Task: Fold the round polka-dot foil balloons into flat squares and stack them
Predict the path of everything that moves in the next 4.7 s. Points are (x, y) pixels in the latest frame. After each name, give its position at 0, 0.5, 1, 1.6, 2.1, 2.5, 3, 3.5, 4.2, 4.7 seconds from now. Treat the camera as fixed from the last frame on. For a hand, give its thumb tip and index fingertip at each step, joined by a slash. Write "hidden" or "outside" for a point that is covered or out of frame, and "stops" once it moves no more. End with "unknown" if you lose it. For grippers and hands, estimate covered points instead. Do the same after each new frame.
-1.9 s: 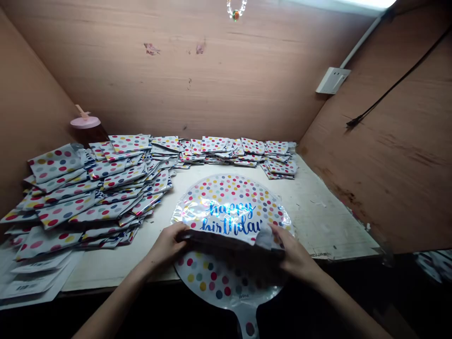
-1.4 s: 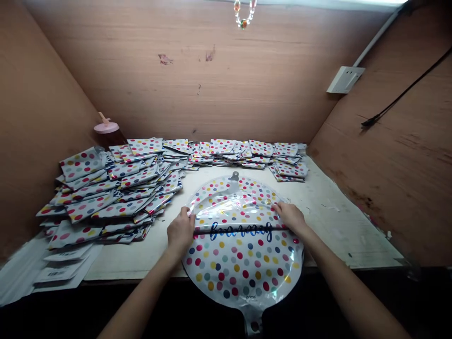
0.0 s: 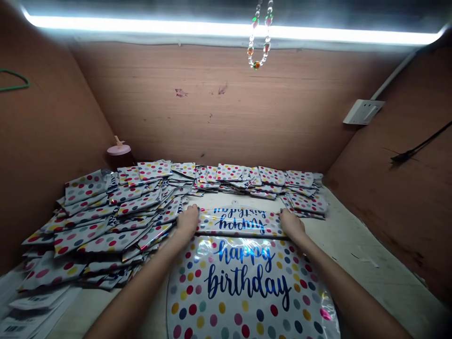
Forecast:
polka-dot foil birthday balloon: (239, 221) (238, 220) (285, 321) outside (226, 316) (226, 282) (232, 277) (237, 306) (224, 278) (225, 308)
left hand: (198, 214)/(200, 210) (240, 212)/(241, 211) (235, 265)/(249, 261) outside/(227, 328) outside (213, 293)/(207, 273) (233, 268)/(221, 239) (207, 337)/(216, 337) (235, 286)/(238, 260) outside/(233, 304)
right hand: (280, 214)/(281, 216) (282, 241)/(283, 229) (279, 293)/(284, 261) outside/(239, 329) unknown

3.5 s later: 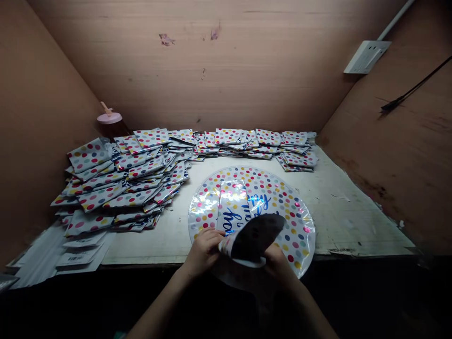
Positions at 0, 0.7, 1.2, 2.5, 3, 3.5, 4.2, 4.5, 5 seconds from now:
polka-dot foil birthday balloon: (242, 226) (230, 213) (233, 226) (233, 214) (182, 180) (99, 154) (97, 151) stops
polka-dot foil birthday balloon: (265, 209) (265, 209) (265, 209) (265, 209) (265, 209) (265, 209) (249, 213) (247, 192) (251, 192)
left hand: (221, 247)/(227, 246) (238, 220)/(239, 203) (228, 254)/(238, 227) (239, 237)/(237, 207) (173, 186)/(180, 171) (113, 153)/(101, 147) (232, 266)/(233, 231) (232, 254)/(233, 225) (201, 211)/(197, 193)
right hand: (259, 254)/(253, 258) (248, 217)/(248, 216) (256, 251)/(242, 238) (233, 215)/(237, 200) (262, 221)/(264, 200) unknown

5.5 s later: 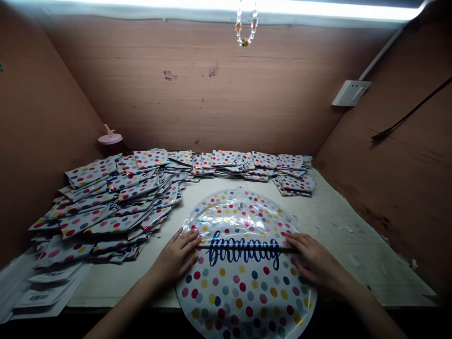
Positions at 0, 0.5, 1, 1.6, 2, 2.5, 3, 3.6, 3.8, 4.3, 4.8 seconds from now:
polka-dot foil birthday balloon: (242, 224) (242, 221) (244, 214) (238, 202) (236, 199) (223, 124) (243, 283) (230, 232) (224, 230) (229, 231) (224, 241)
left hand: (194, 253)/(205, 237) (178, 241)/(190, 237) (190, 225)/(194, 224) (194, 198)/(194, 201) (249, 216)/(246, 198) (211, 135)/(208, 138) (225, 267)/(241, 265) (206, 251)/(209, 249) (208, 245)/(203, 239) (227, 246)/(228, 228) (228, 277)/(228, 237)
right hand: (296, 253)/(286, 237) (297, 246)/(287, 241) (296, 231)/(292, 230) (278, 194)/(279, 195) (272, 192)/(276, 192) (268, 224)/(272, 211) (256, 276)/(242, 268) (240, 236)/(238, 240) (239, 229)/(240, 237) (223, 209)/(227, 197) (246, 264)/(231, 252)

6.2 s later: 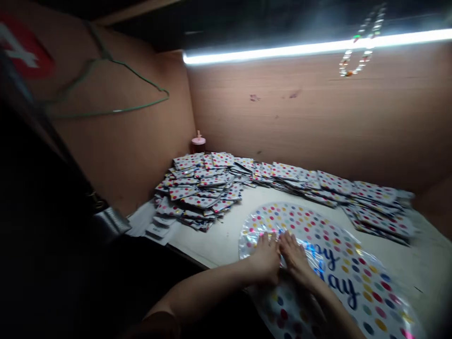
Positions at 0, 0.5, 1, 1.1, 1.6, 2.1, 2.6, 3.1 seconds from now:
polka-dot foil birthday balloon: (278, 252) (191, 150) (191, 158) stops
polka-dot foil birthday balloon: (328, 275) (328, 275) (305, 260) (309, 262) (316, 261) (321, 260) (294, 233) (305, 238)
left hand: (281, 281)/(282, 244) (192, 160)/(195, 155) (239, 225)/(245, 211) (257, 284)/(272, 268) (265, 303)/(286, 289) (306, 308)/(312, 316) (296, 297)/(299, 274) (285, 265)/(286, 242)

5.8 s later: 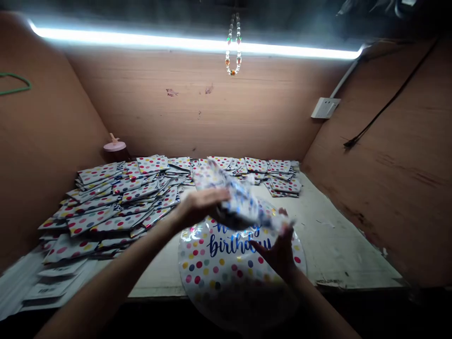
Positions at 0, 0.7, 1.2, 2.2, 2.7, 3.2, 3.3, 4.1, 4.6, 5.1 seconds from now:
polka-dot foil birthday balloon: (237, 200) (231, 266) (227, 233) (221, 227) (224, 266) (226, 245) (228, 245) (175, 197) (100, 170) (100, 170)
polka-dot foil birthday balloon: (239, 252) (239, 252) (239, 252) (239, 252) (239, 252) (239, 252) (239, 252) (239, 252) (239, 252) (225, 232)
left hand: (219, 202)/(228, 197) (215, 252)/(226, 240) (205, 246)/(210, 245) (230, 241)/(231, 219) (211, 299)/(227, 263) (208, 246)/(206, 231) (222, 246)/(225, 230) (166, 206)/(172, 194) (144, 194)/(141, 181) (215, 282)/(224, 256)
right hand: (254, 238)/(280, 216) (248, 259)/(241, 238) (233, 238)/(232, 243) (235, 237)/(234, 232) (247, 298)/(233, 279) (239, 238)/(239, 249) (238, 239)/(238, 246) unknown

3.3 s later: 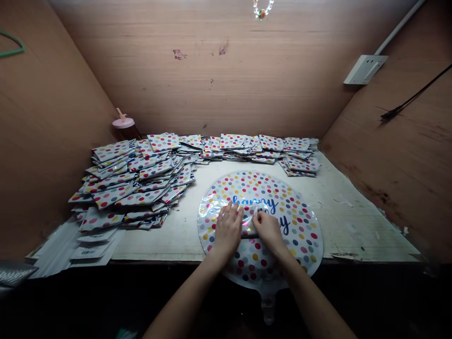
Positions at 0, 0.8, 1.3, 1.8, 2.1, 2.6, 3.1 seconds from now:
polka-dot foil birthday balloon: (244, 221) (190, 175) (113, 148) stops
polka-dot foil birthday balloon: (270, 218) (270, 218) (270, 218) (258, 207) (255, 198) (261, 192) (261, 193)
left hand: (239, 222)/(242, 208) (183, 183)/(188, 172) (160, 172)/(155, 159) (235, 252)/(244, 231) (248, 278)/(246, 233) (221, 213)/(215, 200) (210, 210)/(208, 200)

